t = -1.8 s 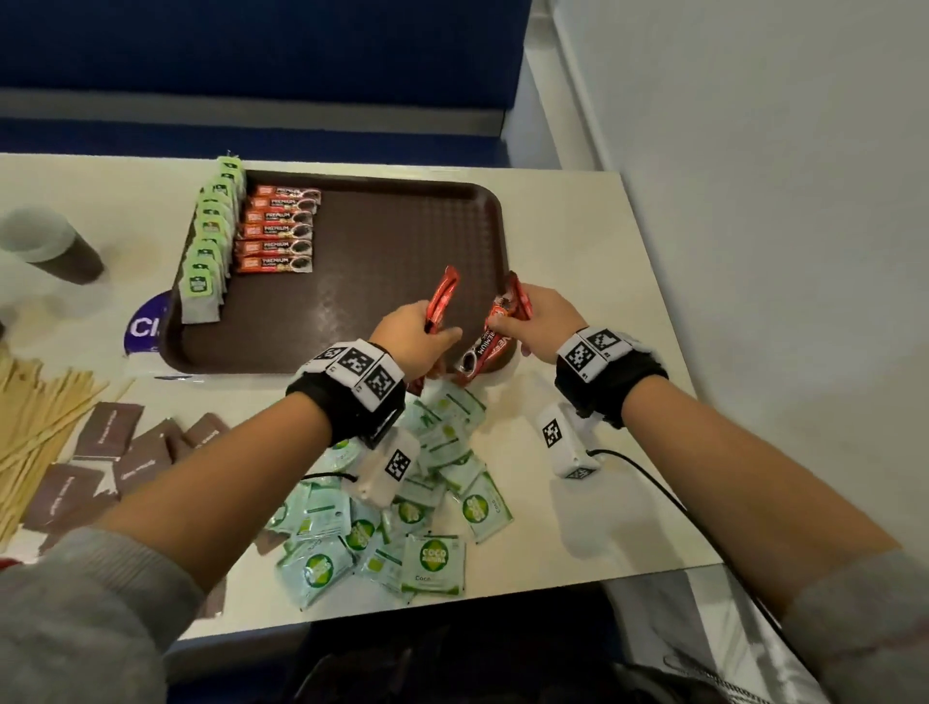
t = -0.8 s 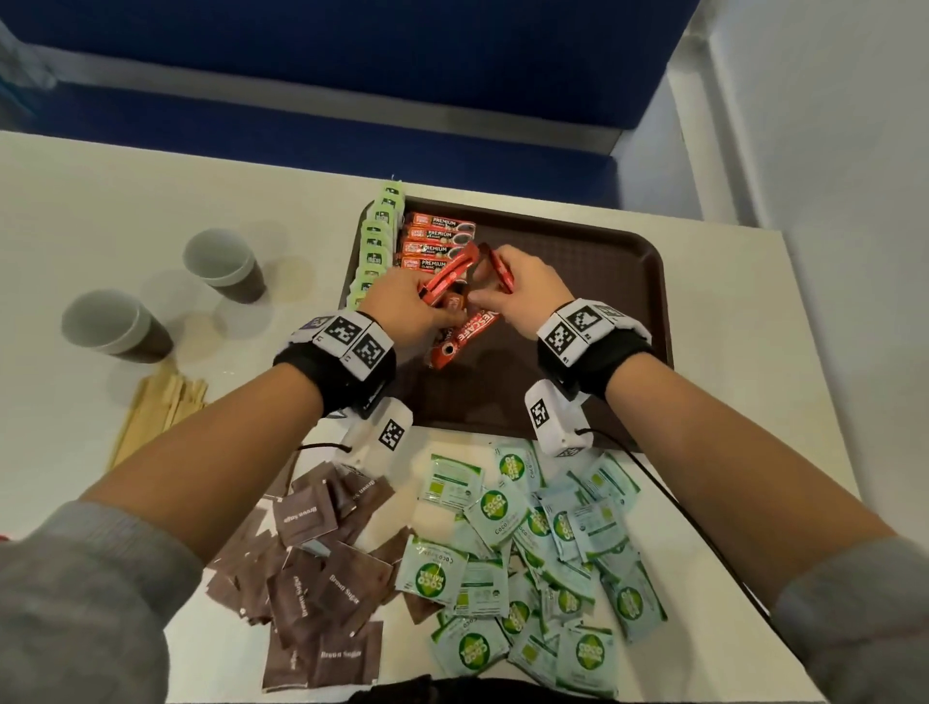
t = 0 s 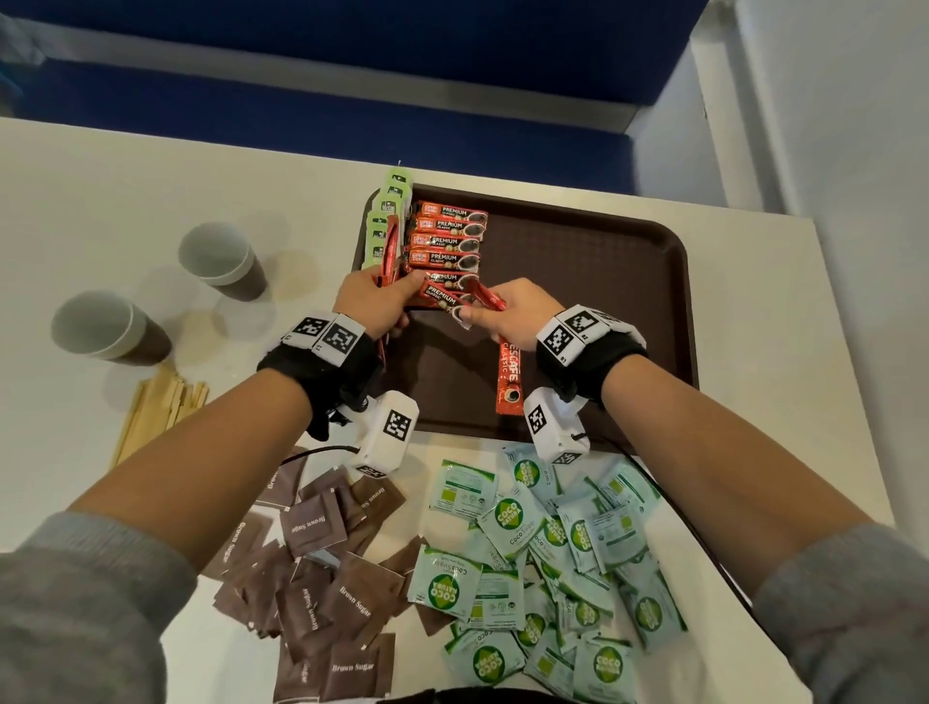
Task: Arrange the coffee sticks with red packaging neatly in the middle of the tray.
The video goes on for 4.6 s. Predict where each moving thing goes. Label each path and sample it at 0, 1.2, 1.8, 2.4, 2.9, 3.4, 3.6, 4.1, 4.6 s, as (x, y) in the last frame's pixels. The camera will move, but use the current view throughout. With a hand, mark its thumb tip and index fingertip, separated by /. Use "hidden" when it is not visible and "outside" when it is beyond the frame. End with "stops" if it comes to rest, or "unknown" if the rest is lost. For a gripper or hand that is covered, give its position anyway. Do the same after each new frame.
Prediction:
red Premium coffee stick: (443, 298) (445, 316) hidden hidden (433, 320) stops
red Nescafe Classic stick: (509, 377) (482, 358) (468, 320) (435, 284) (435, 331) (429, 346) (430, 340) (434, 346) (434, 346)
red Premium coffee stick: (485, 293) (500, 292) (521, 257) (489, 268) (489, 301) (485, 307) (488, 307) (481, 298) (450, 302)
bunch of red coffee sticks: (390, 258) (437, 295) (450, 284) (410, 271) (393, 269) (386, 259) (388, 260) (399, 257) (398, 256)
left hand: (419, 270)/(409, 287) (427, 319)/(417, 291) (475, 315)/(460, 318) (443, 286)/(430, 310) (417, 289)/(400, 298) (410, 278)/(395, 284) (414, 278)/(399, 286) (431, 269)/(411, 290) (425, 281)/(414, 289)
right hand: (459, 305)/(475, 330) (467, 315)/(491, 314) (473, 263)/(490, 270) (446, 306)/(456, 290) (471, 333)/(462, 320) (463, 337)/(468, 335) (463, 336)/(472, 335) (448, 307)/(461, 310) (430, 313)/(440, 297)

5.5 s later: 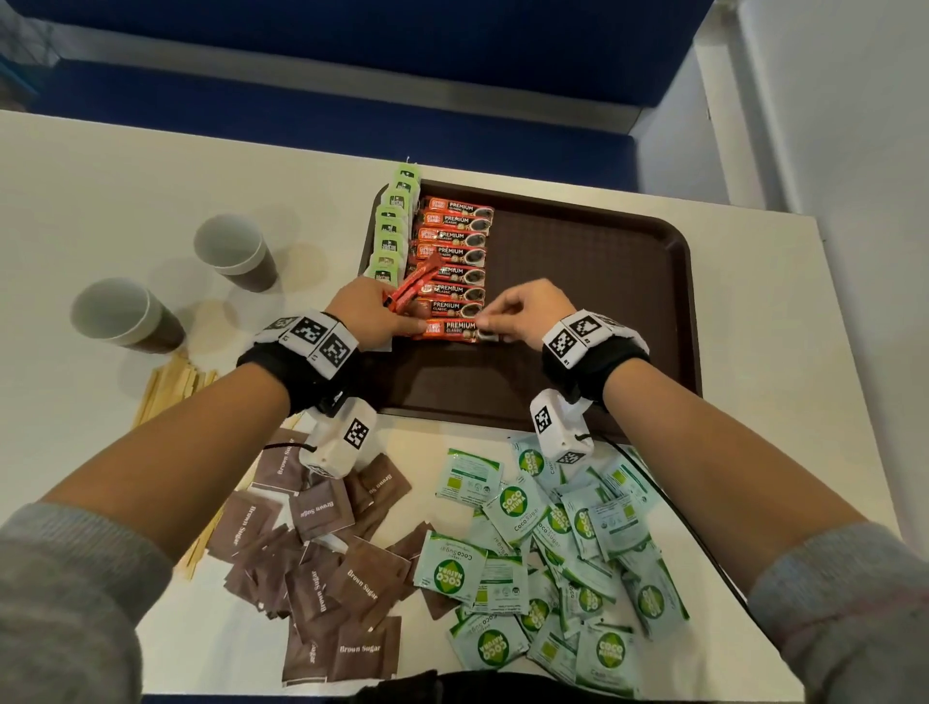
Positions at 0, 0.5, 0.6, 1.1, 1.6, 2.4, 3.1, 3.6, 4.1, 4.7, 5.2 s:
red Premium coffee stick: (456, 329) (448, 352) stops
bunch of red coffee sticks: (414, 284) (429, 311) (432, 311) (440, 312) (440, 269) (382, 242) (431, 262) (405, 278) (408, 270) (414, 271) hidden
red Premium coffee stick: hidden hidden hidden hidden hidden (459, 268) (453, 294) (454, 324) (447, 367) (441, 366) (441, 375)
left hand: (429, 320)/(424, 314) (431, 353)/(412, 319) (429, 354)/(412, 320) (439, 345)/(426, 316) (471, 306)/(463, 307) (414, 258)/(421, 282) (460, 290)/(438, 315) (431, 303)/(399, 326) (434, 288)/(411, 321) (437, 286)/(416, 318) (459, 309)/(441, 311)
right hand: (473, 321)/(477, 318) (471, 355)/(469, 348) (472, 354)/(471, 345) (471, 347)/(477, 338) (437, 275)/(447, 284) (489, 242)/(494, 241) (459, 260)/(462, 240) (481, 322)/(477, 309) (476, 371)/(473, 358) (468, 363)/(479, 353) (447, 287)/(455, 273)

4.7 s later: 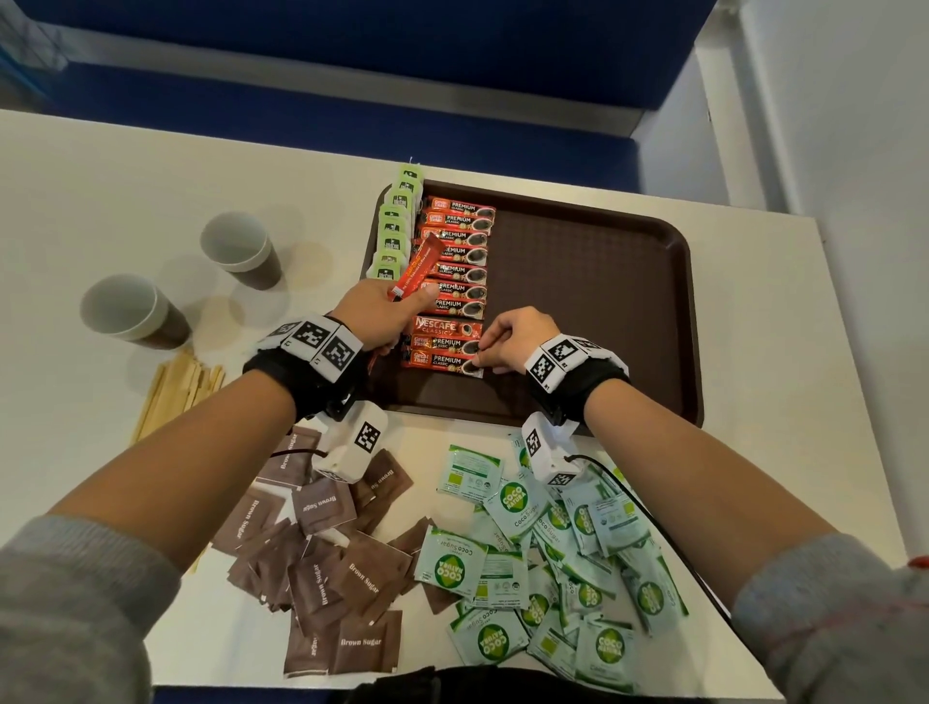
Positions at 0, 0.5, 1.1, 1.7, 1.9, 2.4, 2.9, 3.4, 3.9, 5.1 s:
red Premium coffee stick: hidden (446, 284) (440, 276) (455, 298) (443, 332) (443, 348) (454, 382) (443, 380) stops
red Nescafe Classic stick: hidden hidden hidden hidden hidden (373, 385) (376, 379) (379, 373) (400, 349) (445, 335)
left hand: (439, 284)/(418, 316) (460, 306)/(443, 308) (448, 267)/(450, 292) (448, 308)/(443, 304) (462, 301)/(460, 290) (418, 303)/(414, 314) (421, 295)/(409, 323) (414, 272)/(415, 318) (386, 246)/(406, 294) (451, 339)/(450, 328)
right hand: (469, 360)/(481, 350) (449, 285)/(457, 270) (445, 294)/(432, 269) (463, 303)/(465, 271) (456, 323)/(443, 268) (461, 374)/(457, 355) (486, 378)/(477, 371) (472, 380)/(478, 374) (430, 336)/(447, 340) (438, 287)/(437, 263)

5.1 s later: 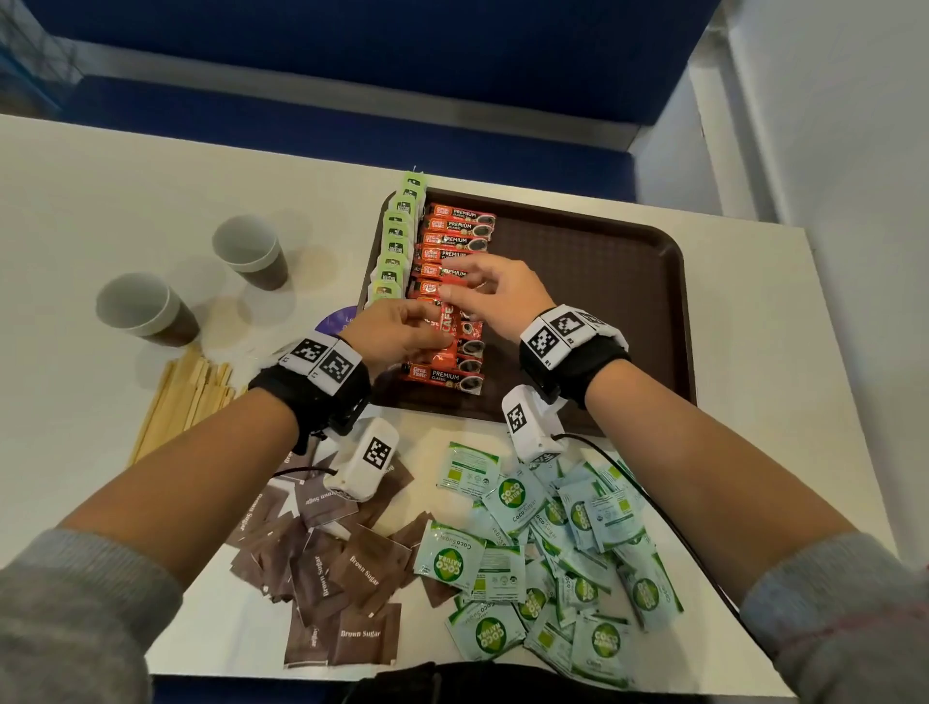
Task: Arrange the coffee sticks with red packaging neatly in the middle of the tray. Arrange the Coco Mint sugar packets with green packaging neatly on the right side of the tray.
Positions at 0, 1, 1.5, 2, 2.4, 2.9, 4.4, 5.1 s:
red Nescafe Classic stick: (446, 334) (442, 394) (447, 388) stops
bunch of green sugar packets: (531, 483) (531, 483) (531, 483) (531, 483) (531, 483) (531, 483) (565, 493) (575, 465)
left hand: (452, 338)/(451, 327) (430, 386)/(411, 368) (421, 345)/(418, 326) (419, 382)/(403, 361) (414, 382)/(404, 361) (413, 383)/(401, 356) (542, 506)/(538, 451) (577, 427)/(567, 419)
right hand: (439, 287)/(439, 265) (473, 384)/(480, 367) (479, 340)/(472, 327) (463, 370)/(483, 349) (473, 382)/(475, 365) (476, 378)/(479, 365) (584, 543)/(577, 462) (597, 478)/(603, 464)

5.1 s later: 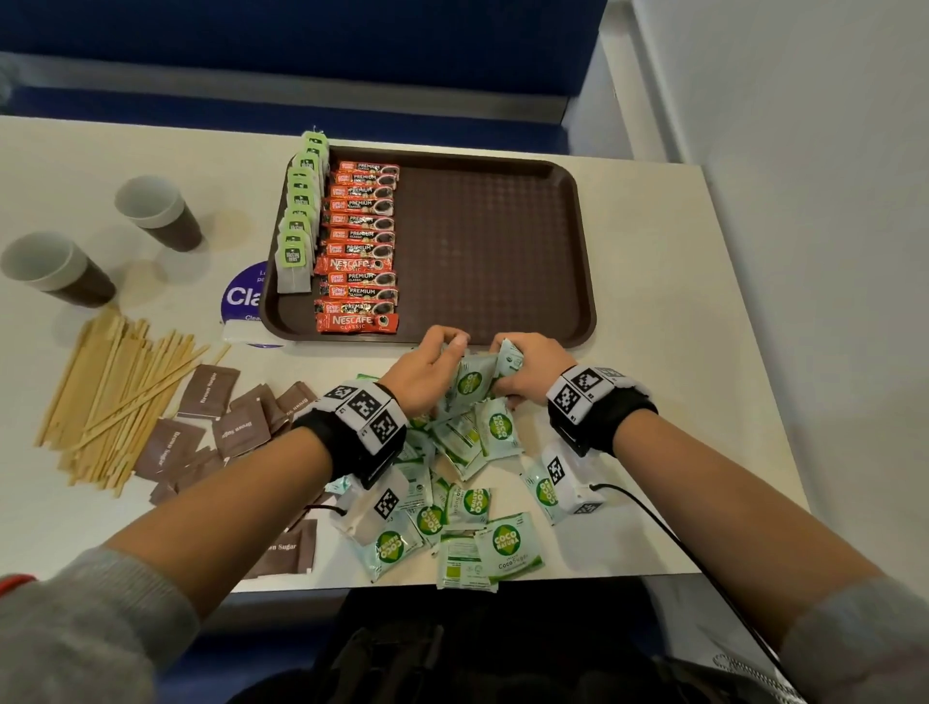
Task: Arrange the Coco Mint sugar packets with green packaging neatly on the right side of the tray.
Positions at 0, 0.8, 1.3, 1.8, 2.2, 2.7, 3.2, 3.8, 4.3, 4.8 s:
bunch of green sugar packets: (472, 377) (469, 334) (488, 347) (510, 349) (511, 367) (490, 350) (454, 297) (383, 231) (372, 205) (370, 204)
green Coco sugar packet: hidden hidden hidden (567, 470) (563, 470) (559, 413) (472, 267) (434, 174) (425, 176) (419, 168)
green Coco sugar packet: hidden hidden hidden hidden hidden hidden hidden (398, 225) (384, 197) (383, 193)
left hand: (466, 339)/(464, 339) (457, 329)/(467, 319) (494, 297)/(507, 312) (516, 324)/(521, 313) (520, 343)/(523, 329) (507, 338)/(497, 310) (438, 272)/(444, 271) (385, 214)/(381, 214) (373, 183)/(366, 188) (370, 181)/(366, 183)
right hand: (496, 390)/(495, 373) (456, 319)/(464, 311) (474, 328)/(482, 309) (564, 514)/(536, 389) (555, 476)/(539, 403) (546, 415)/(549, 391) (460, 275)/(464, 259) (441, 172)/(443, 181) (444, 186)/(442, 188) (443, 180)/(438, 185)

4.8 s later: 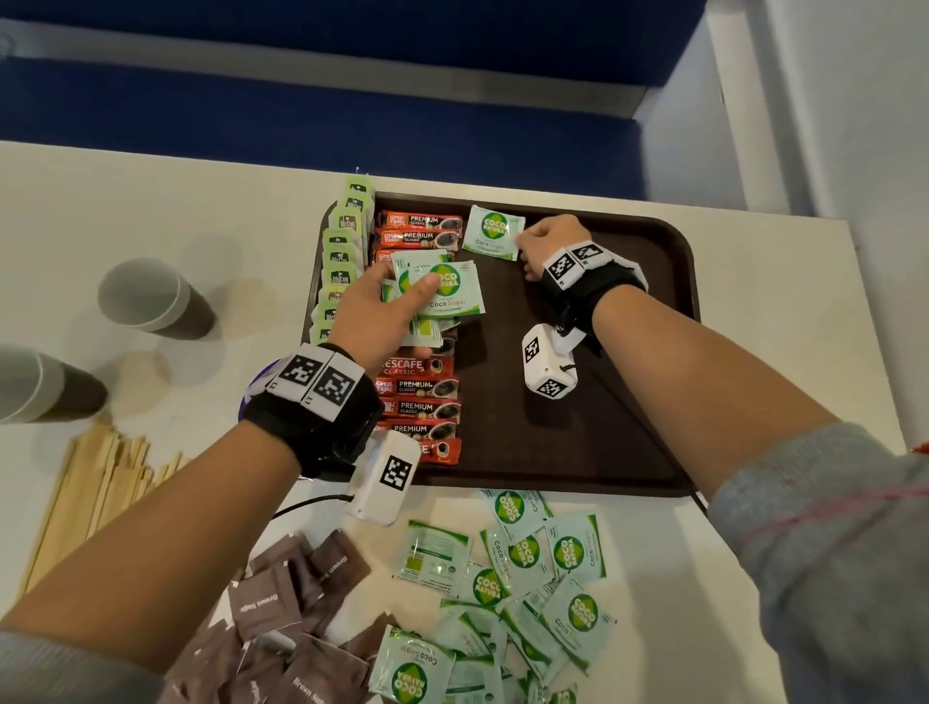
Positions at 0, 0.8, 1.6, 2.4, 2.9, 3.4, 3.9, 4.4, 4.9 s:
green Coco sugar packet: (451, 286) (455, 287) (468, 277) (494, 256) (491, 247) (490, 249) (490, 253) (490, 258) (491, 264)
green Coco sugar packet: hidden hidden (419, 268) (415, 272) (419, 273) (420, 273) (434, 267) (459, 233) (502, 230)
left hand: (436, 272)/(429, 269) (441, 274)/(432, 269) (437, 262)/(432, 263) (428, 266)/(426, 262) (431, 267)/(430, 263) (434, 266)/(433, 265) (450, 259)/(444, 256) (441, 258)/(444, 269) (440, 274)/(442, 270)
right hand: (517, 236)/(513, 248) (484, 258)/(509, 232) (474, 276)/(484, 273) (514, 249)/(516, 253) (510, 239)/(513, 245) (511, 237)/(515, 239) (438, 270)/(442, 271) (455, 260)/(455, 243) (522, 223)/(523, 221)

